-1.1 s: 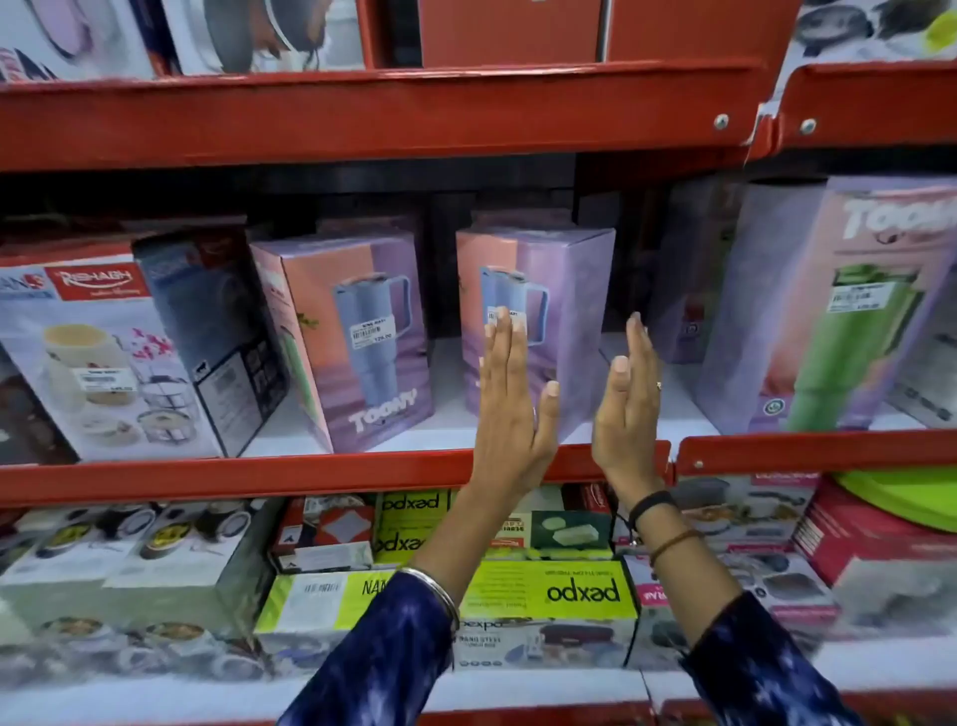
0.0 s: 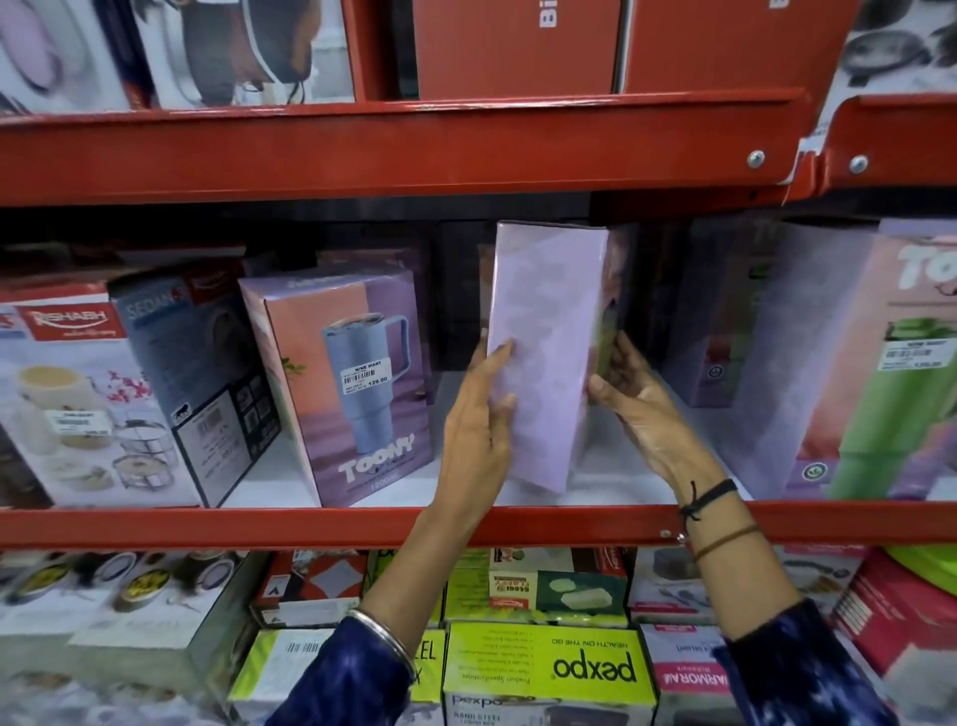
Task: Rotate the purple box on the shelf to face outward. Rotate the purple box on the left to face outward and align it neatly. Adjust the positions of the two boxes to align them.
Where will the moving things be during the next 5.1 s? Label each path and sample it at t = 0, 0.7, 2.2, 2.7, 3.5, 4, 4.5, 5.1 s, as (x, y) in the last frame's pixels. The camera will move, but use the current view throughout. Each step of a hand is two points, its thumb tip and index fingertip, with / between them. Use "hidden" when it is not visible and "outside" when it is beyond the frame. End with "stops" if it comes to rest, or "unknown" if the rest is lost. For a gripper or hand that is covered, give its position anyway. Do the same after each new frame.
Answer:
purple Toony tumbler box: (549, 353) (535, 371) stops
purple Toony tumbler box: (345, 383) (345, 383) (336, 377) (348, 363) (349, 379) (327, 385) (314, 399) (319, 398)
left hand: (519, 393)/(513, 339) (485, 398)/(470, 340) (278, 386)/(291, 362) (210, 368)/(279, 337) (224, 391)/(277, 367) (188, 428)/(255, 371) (152, 468)/(220, 403) (390, 451)/(411, 404)
right hand: (579, 386)/(604, 334) (580, 398)/(600, 372) (309, 440)/(347, 404) (303, 415)/(419, 358) (381, 419)/(404, 368) (401, 404)/(403, 394) (425, 441)/(407, 426) (586, 427)/(571, 400)

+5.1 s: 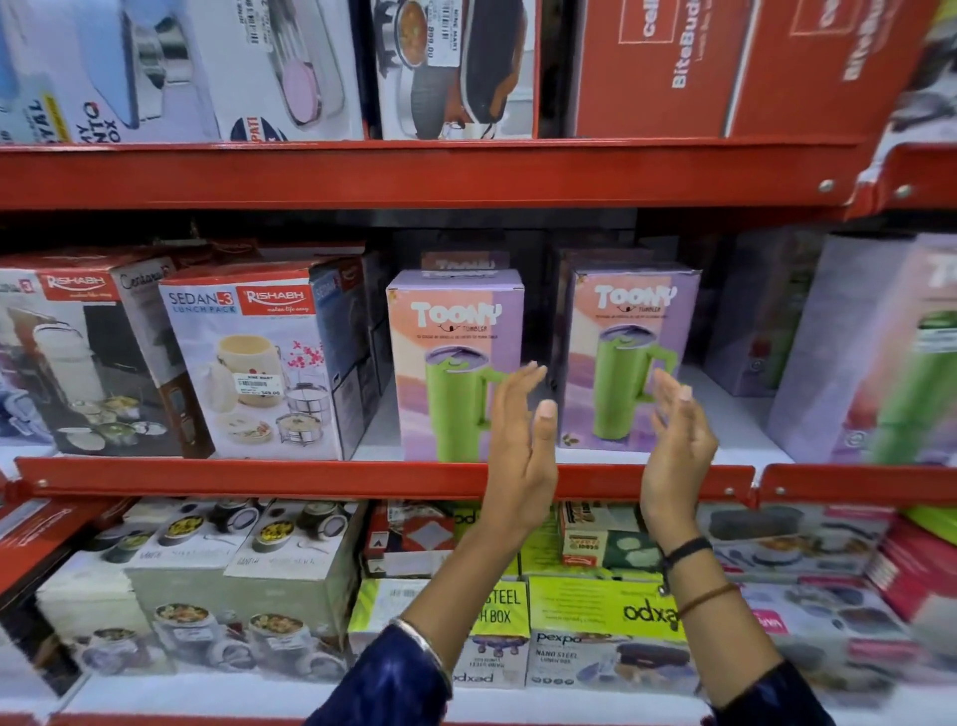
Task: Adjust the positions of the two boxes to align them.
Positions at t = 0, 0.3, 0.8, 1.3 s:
left hand: (548, 399)/(551, 368) (556, 373)/(557, 351) (580, 373)/(580, 350) (580, 398)/(585, 365)
right hand: (682, 392)/(661, 374) (714, 378)/(696, 362) (729, 384)/(684, 374) (755, 401)/(696, 390)

